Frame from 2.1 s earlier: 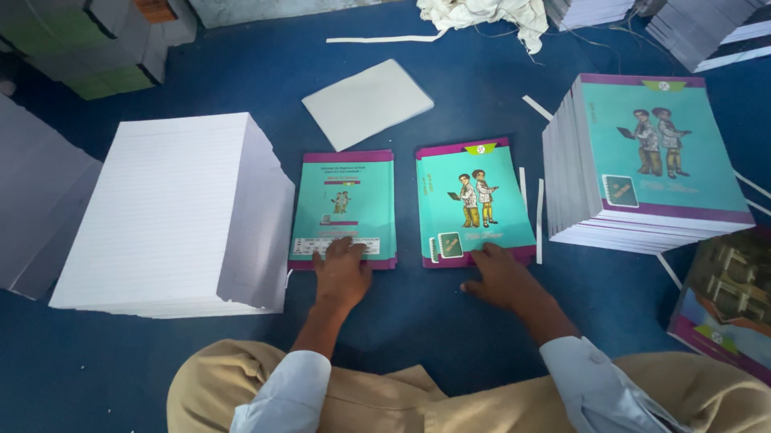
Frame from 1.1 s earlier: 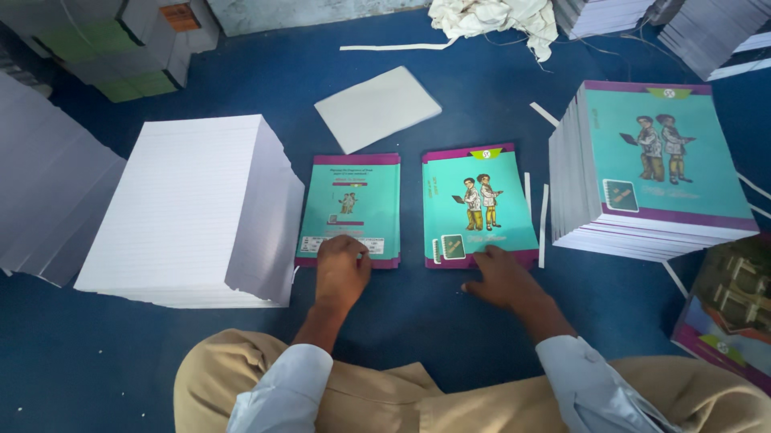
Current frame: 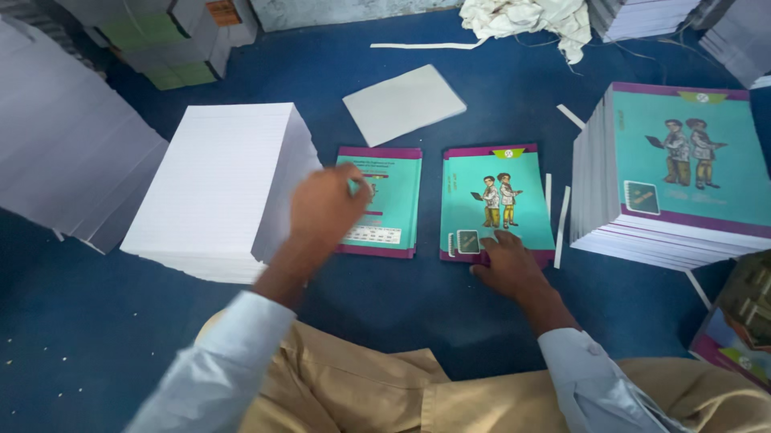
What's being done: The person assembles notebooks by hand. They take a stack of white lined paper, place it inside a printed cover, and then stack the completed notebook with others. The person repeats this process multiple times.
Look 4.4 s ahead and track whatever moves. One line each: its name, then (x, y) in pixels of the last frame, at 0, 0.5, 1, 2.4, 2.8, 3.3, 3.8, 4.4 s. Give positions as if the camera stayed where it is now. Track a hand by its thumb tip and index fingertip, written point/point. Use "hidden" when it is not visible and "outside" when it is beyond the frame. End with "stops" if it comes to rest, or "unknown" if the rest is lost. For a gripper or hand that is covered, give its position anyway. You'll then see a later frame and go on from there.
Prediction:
left hand: (361, 189)/(356, 184) (283, 166)/(254, 148) (277, 162)/(258, 150) (276, 160)/(251, 154) (279, 158)/(253, 150) (287, 158)/(261, 146) (278, 151)/(251, 127) (253, 125)/(235, 138)
right hand: (473, 271)/(482, 239) (476, 263)/(483, 239) (474, 266)/(484, 245) (472, 256)/(478, 234) (358, 215)/(354, 206) (276, 191)/(281, 183) (251, 175)/(260, 184) (261, 178)/(272, 182)

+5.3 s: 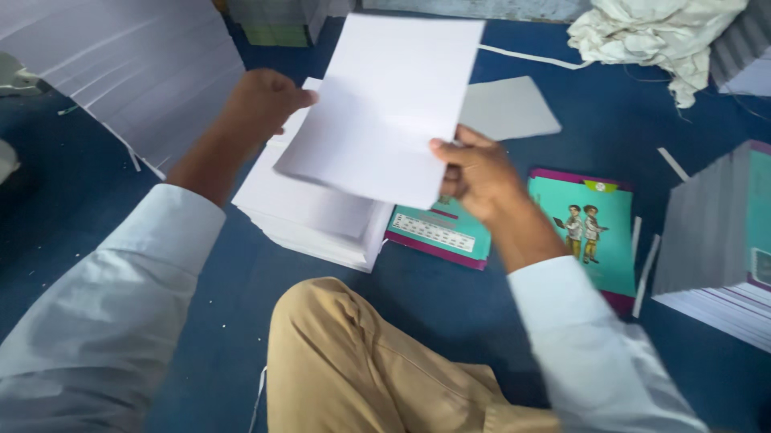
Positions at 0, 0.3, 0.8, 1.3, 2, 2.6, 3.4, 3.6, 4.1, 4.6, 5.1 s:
sheaf of white lined paper: (385, 111) (480, 97) (535, 178) (486, 229) (470, 245) (471, 242) (465, 239) (466, 240) (465, 241) (437, 243) (429, 240)
teal front cover with two boys: (585, 235) (585, 235) (585, 235) (585, 235) (585, 235) (585, 235) (585, 235) (580, 239) (535, 220) (499, 235) (496, 236)
left hand: (312, 97)/(297, 111) (402, 97)/(397, 110) (487, 177)/(477, 176) (452, 229)/(447, 220) (441, 239)/(436, 236) (442, 240)/(435, 228) (440, 237)/(430, 225) (440, 236)/(431, 224) (443, 236)/(436, 225) (444, 233)/(439, 230) (425, 216)/(415, 228)
right hand: (433, 144)/(430, 126) (538, 143)/(530, 126) (588, 219)/(581, 199) (526, 251)/(525, 242) (504, 262)/(515, 246) (503, 264)/(512, 249) (541, 304)/(550, 266) (550, 294)/(549, 282) (533, 265)/(539, 259) (470, 281)/(478, 279) (453, 287)/(458, 278)

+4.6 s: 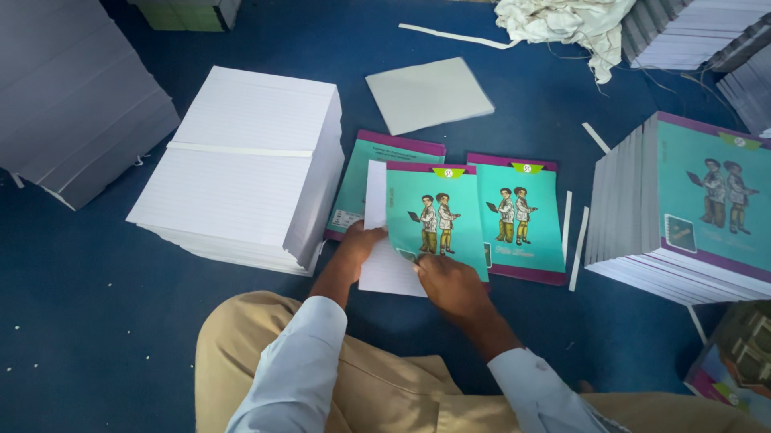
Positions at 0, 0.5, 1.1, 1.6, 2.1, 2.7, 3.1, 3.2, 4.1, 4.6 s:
sheaf of white lined paper: (383, 235) (376, 232) (370, 283) (369, 284) (367, 285) hidden hidden hidden hidden hidden
teal front cover with two boys: (437, 225) (433, 228) (415, 229) (415, 228) (415, 228) (416, 229) (417, 223) (422, 219) (458, 218) (515, 215)
left hand: (389, 225)/(385, 221) (369, 208)/(361, 221) (366, 210)/(372, 221) (365, 210)/(371, 221) (364, 210)/(371, 224) (390, 229)/(388, 219) (391, 228)/(386, 212) (394, 226)/(387, 207) (420, 221)/(421, 211) (417, 267)/(407, 228)
right hand: (418, 271)/(426, 268) (401, 280)/(405, 269) (388, 289)/(386, 277) (382, 287)/(384, 277) (380, 290)/(381, 277) (382, 292)/(385, 281) (450, 242)/(469, 220) (454, 236)/(484, 222) (486, 245)/(482, 228) (534, 245)/(532, 233)

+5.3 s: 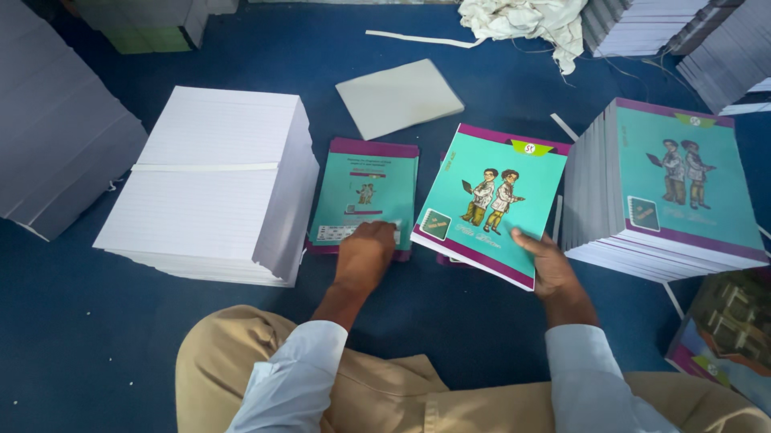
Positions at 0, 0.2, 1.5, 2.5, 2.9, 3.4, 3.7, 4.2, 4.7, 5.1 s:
teal front cover with two boys: (492, 204) (494, 202) (466, 222) (463, 229) (460, 231) (456, 234) (455, 235) (452, 240) stops
teal back cover with white inside: (365, 195) (369, 178) (443, 287) (397, 225) (395, 218) (436, 296) (436, 296) (438, 302) (437, 301) (446, 300)
left hand: (385, 239)/(390, 230) (382, 217)/(383, 206) (390, 243)/(399, 249) (393, 239)/(398, 235) (395, 244)/(402, 227) (396, 242)/(402, 231) (398, 233)/(410, 236) (408, 241)/(409, 238) (408, 242)/(409, 239) (413, 245)/(410, 235)
right hand: (513, 231)/(510, 224) (516, 230)/(508, 220) (489, 244)/(498, 241) (488, 250)/(498, 244) (485, 252)/(496, 247) (482, 254)/(497, 246) (482, 256)/(495, 250) (479, 259)/(493, 252) (478, 259)/(489, 251) (476, 260)/(481, 249)

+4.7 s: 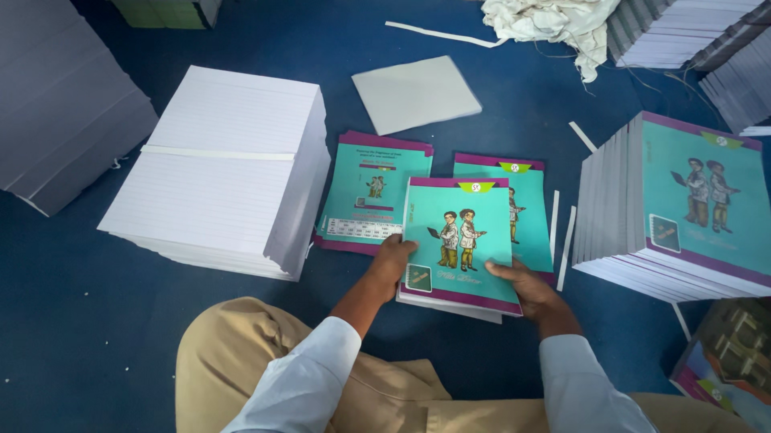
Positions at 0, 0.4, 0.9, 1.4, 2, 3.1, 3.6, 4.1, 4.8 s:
sheaf of white lined paper: hidden hidden hidden hidden hidden hidden (486, 156) (473, 169) (474, 169)
teal front cover with two boys: (460, 243) (457, 244) (458, 218) (438, 212) (431, 222) (473, 213) (475, 211) (467, 209) (468, 208)
left hand: (415, 242)/(416, 239) (420, 246)/(417, 235) (417, 228)/(413, 212) (402, 227)/(398, 216) (402, 234)/(393, 225) (353, 181)/(382, 187) (402, 219)/(401, 207) (391, 217)/(386, 201) (403, 201)/(390, 176)
right hand: (486, 265)/(495, 256) (484, 265)/(487, 254) (494, 243)/(501, 236) (513, 230)/(499, 239) (485, 244)/(467, 246) (530, 236)/(521, 216) (521, 230)/(521, 210) (511, 227)/(512, 212) (522, 227)/(525, 208)

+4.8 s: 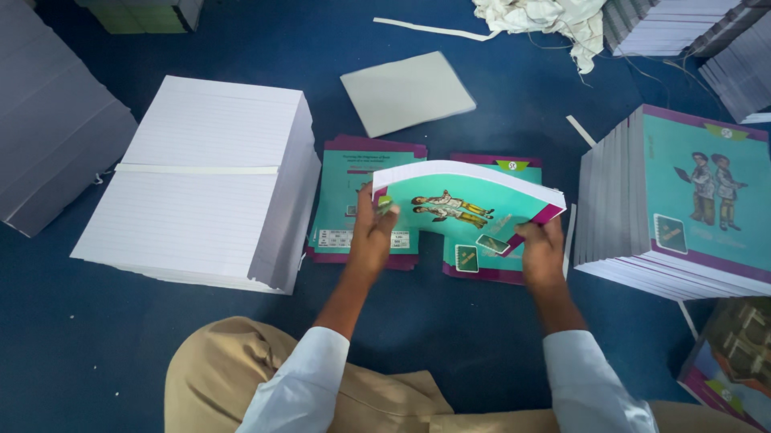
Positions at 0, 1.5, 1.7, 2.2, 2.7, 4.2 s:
sheaf of white lined paper: (470, 170) (469, 174) (469, 172) (467, 175) (453, 174) hidden
left hand: (397, 206)/(383, 180) (397, 206)/(386, 186) (397, 206)/(386, 186) (394, 207)/(387, 188) (397, 206)/(389, 187) (429, 227)/(431, 225)
right hand: (521, 227)/(523, 207) (504, 224)/(515, 209) (503, 220)/(514, 204) (506, 223)/(518, 206) (481, 181)/(505, 132) (499, 196)/(499, 187)

